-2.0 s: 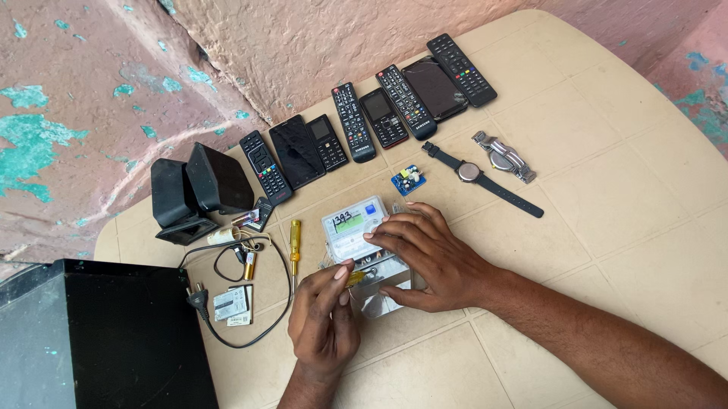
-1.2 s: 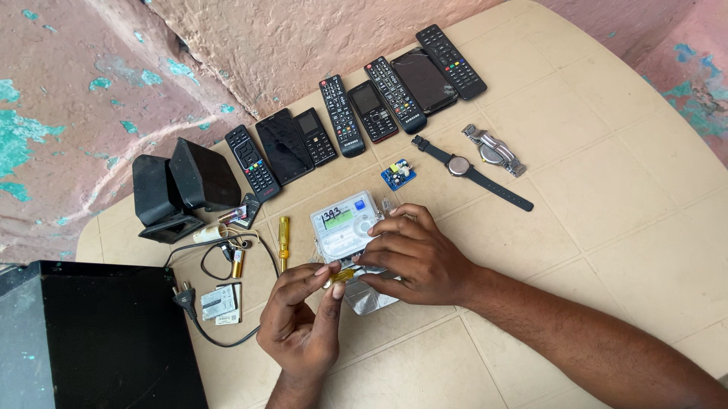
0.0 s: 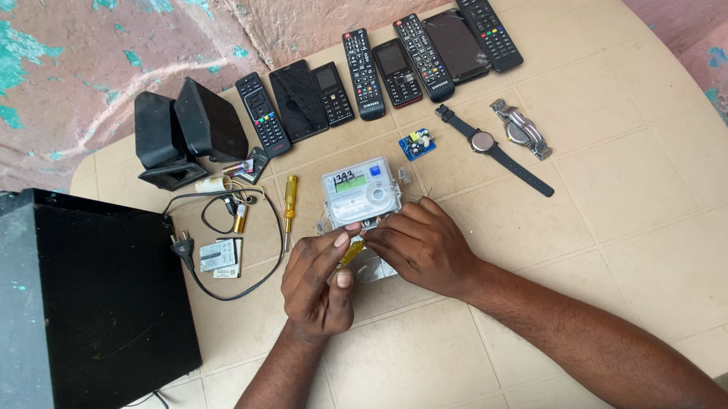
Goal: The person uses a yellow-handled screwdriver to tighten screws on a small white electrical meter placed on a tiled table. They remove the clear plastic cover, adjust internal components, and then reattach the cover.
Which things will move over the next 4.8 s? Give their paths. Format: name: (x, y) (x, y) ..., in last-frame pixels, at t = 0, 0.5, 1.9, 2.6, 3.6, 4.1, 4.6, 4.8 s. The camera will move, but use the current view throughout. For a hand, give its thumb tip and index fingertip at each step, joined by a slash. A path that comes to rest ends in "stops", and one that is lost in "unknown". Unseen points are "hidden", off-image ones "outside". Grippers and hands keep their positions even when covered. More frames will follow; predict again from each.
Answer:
left hand: (350, 265)/(347, 237) (351, 255)/(336, 239) (359, 256)/(349, 238) (354, 255)/(356, 231) (351, 257)/(341, 241) (361, 251)/(340, 239) (349, 252)/(342, 235) (358, 247)/(346, 230)
right hand: (370, 248)/(366, 233) (366, 250)/(376, 241) (371, 252)/(382, 234) (374, 248)/(374, 231) (372, 246)/(371, 234) (372, 247)/(376, 234) stops

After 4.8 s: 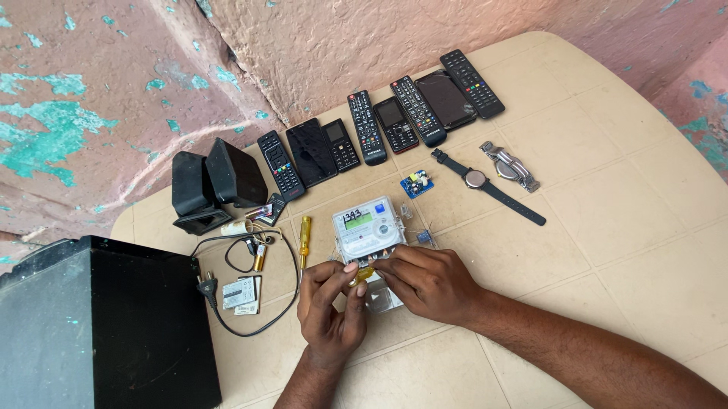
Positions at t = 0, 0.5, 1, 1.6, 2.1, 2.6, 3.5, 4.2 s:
yellow-handled screwdriver: (363, 274) (345, 283) (345, 292) (354, 289) (362, 289) (351, 275) stops
left hand: (362, 280)/(351, 265) (359, 280)/(330, 279) (345, 294)/(342, 273) (367, 295)/(349, 278) (362, 292)/(356, 274) (346, 283)/(342, 264) (353, 282)/(345, 266) (341, 281)/(336, 262)

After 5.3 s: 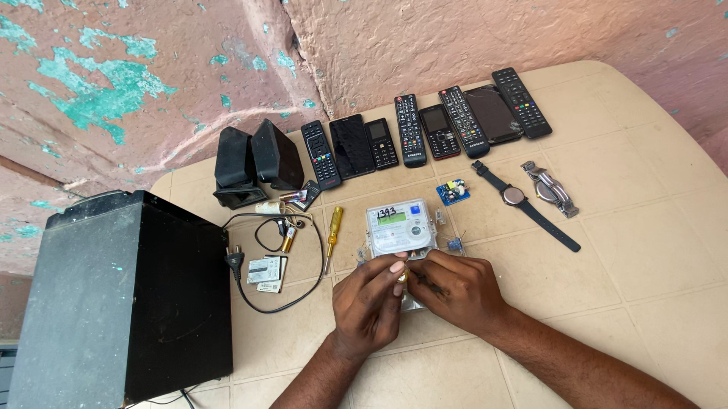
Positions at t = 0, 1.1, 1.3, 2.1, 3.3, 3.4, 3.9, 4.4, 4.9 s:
left hand: (398, 278)/(398, 264) (402, 278)/(401, 260) (399, 282)/(403, 266) (400, 292)/(401, 273) (415, 287)/(394, 268) (413, 286)/(394, 266) (405, 282)/(396, 267) (411, 283)/(397, 262) (406, 287)/(390, 261)
right hand: (408, 281)/(417, 271) (414, 280)/(416, 268) (417, 278)/(418, 270) (419, 278)/(420, 261) (418, 282)/(420, 256) (420, 280)/(419, 261) (420, 281)/(419, 258) (422, 278)/(422, 264) (415, 281)/(413, 266)

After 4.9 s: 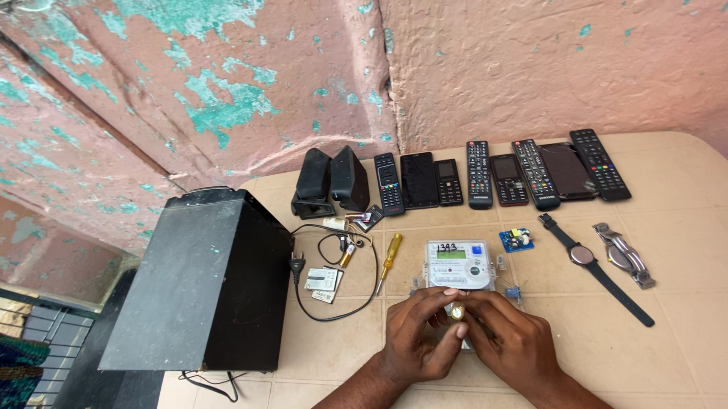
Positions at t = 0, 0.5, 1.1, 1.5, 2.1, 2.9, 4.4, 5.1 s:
yellow-handled screwdriver: (457, 311) (453, 311) (459, 300) (454, 294) (458, 288) (468, 293) (439, 296) (459, 295)
left hand: (463, 321)/(453, 292) (462, 316)/(450, 298) (447, 308)/(449, 288) (446, 296)/(447, 277) (456, 294)/(457, 276) (463, 304)/(463, 284) (458, 288)/(432, 295) (472, 320)/(480, 299)
right hand: (466, 321)/(466, 305) (462, 322)/(471, 304) (466, 318)/(468, 307) (462, 326)/(477, 305) (525, 307)/(525, 300) (503, 319)/(492, 300) (491, 319)/(481, 301) (464, 321)/(472, 311)

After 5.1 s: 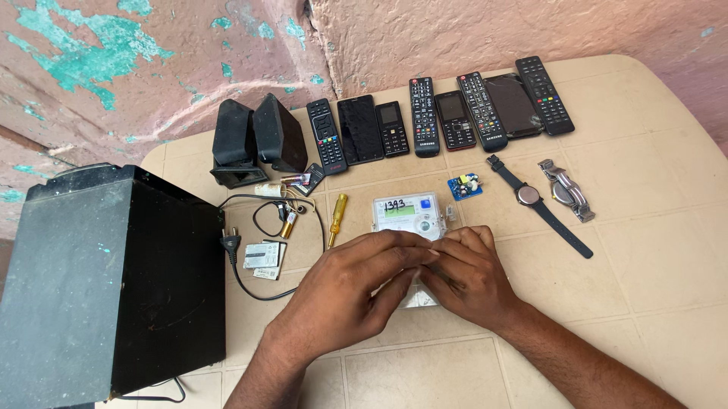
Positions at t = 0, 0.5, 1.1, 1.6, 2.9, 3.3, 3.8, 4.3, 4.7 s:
yellow-handled screwdriver: (405, 255) (421, 253) (421, 258) (421, 261) (417, 256) stops
left hand: (420, 279)/(427, 255) (428, 274)/(430, 237) (422, 284)/(425, 259) (421, 276)/(422, 248) (420, 270)/(412, 250) (416, 273)/(424, 250) (416, 266)/(421, 242) (425, 270)/(424, 241) (424, 265)/(407, 247)

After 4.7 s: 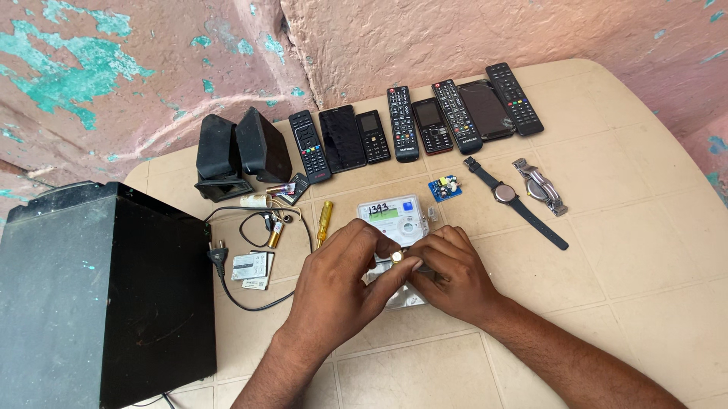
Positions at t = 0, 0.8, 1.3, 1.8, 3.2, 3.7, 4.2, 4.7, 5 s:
left hand: (410, 264)/(393, 248) (412, 266)/(400, 249) (412, 270)/(390, 258) (406, 269)/(389, 253) (407, 267)/(392, 249) (397, 276)/(407, 260) (402, 267)/(408, 250) (395, 264)/(405, 248) (403, 265)/(397, 253)

